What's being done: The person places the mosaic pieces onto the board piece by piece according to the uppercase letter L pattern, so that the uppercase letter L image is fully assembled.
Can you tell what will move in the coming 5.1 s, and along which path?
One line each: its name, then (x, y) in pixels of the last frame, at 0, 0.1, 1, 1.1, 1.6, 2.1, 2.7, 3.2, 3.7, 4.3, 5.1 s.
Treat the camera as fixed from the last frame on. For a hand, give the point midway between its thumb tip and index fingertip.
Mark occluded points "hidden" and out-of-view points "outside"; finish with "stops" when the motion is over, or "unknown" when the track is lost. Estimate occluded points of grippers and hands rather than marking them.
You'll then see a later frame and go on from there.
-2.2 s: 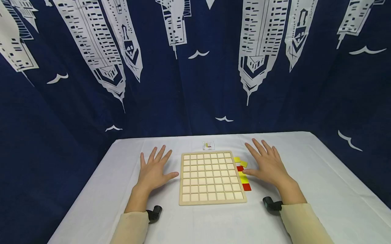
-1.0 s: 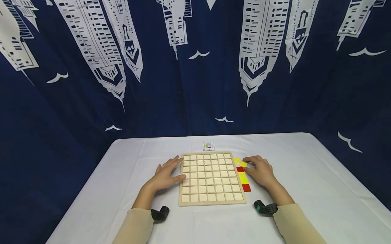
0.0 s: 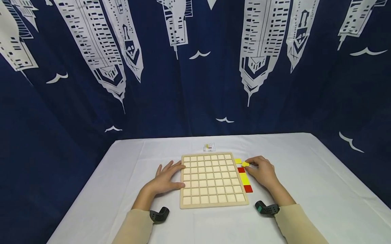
yellow square mosaic tile: (245, 165) (245, 164) (242, 159) (240, 158) (229, 155) (218, 154) (206, 159) (202, 162) stops
right hand: (251, 165) (251, 164) (247, 159) (245, 158) (234, 155) (222, 155) (210, 160) (206, 162) (206, 163) (208, 162) (224, 153)

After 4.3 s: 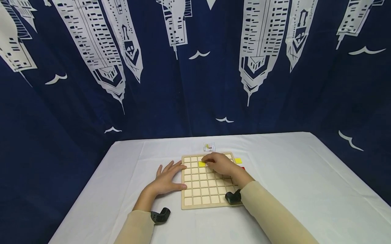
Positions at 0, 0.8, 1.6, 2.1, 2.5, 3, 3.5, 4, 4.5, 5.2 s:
yellow square mosaic tile: (238, 161) (238, 161) (238, 161) (239, 160) (238, 160) (238, 160) (236, 159) (228, 159) (218, 162) (207, 168)
right hand: (208, 162) (224, 152) (241, 154) (242, 159) (243, 160) (243, 160) (241, 159) (232, 159) (222, 162) (212, 168)

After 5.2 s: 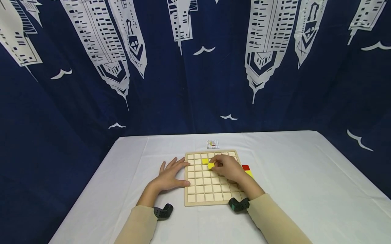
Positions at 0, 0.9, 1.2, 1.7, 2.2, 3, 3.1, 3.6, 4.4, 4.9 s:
right hand: (215, 166) (213, 168) (212, 168) (212, 168) (214, 170) (237, 164) (241, 163) (252, 166) (254, 170) (254, 173)

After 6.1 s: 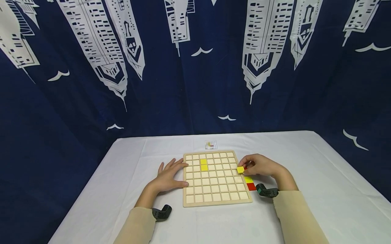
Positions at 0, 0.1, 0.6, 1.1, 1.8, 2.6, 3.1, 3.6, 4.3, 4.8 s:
yellow square mosaic tile: (240, 170) (239, 169) (231, 167) (225, 168) (216, 172) (209, 173) (208, 174) stops
right hand: (246, 171) (245, 170) (237, 167) (231, 169) (221, 172) (215, 173) (214, 174) (211, 175) stops

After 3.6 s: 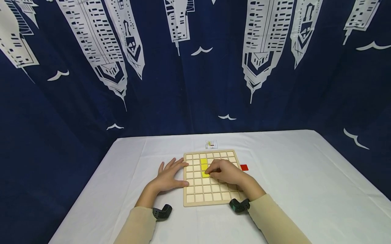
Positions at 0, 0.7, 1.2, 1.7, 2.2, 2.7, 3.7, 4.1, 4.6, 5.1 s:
right hand: (211, 175) (211, 174) (211, 176) (213, 174) (231, 169) (245, 170) (252, 178) stops

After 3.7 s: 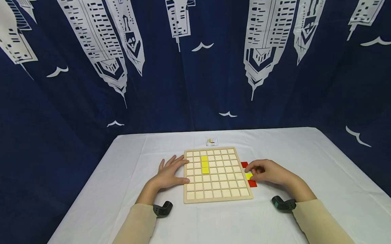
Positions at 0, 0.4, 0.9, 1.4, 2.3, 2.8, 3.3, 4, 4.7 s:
yellow square mosaic tile: (249, 176) (249, 175) (250, 175) (249, 175) (244, 169) (237, 168) (224, 171) (211, 176) (210, 178)
right hand: (253, 175) (253, 177) (254, 176) (254, 176) (248, 171) (241, 170) (228, 172) (216, 178) (214, 180)

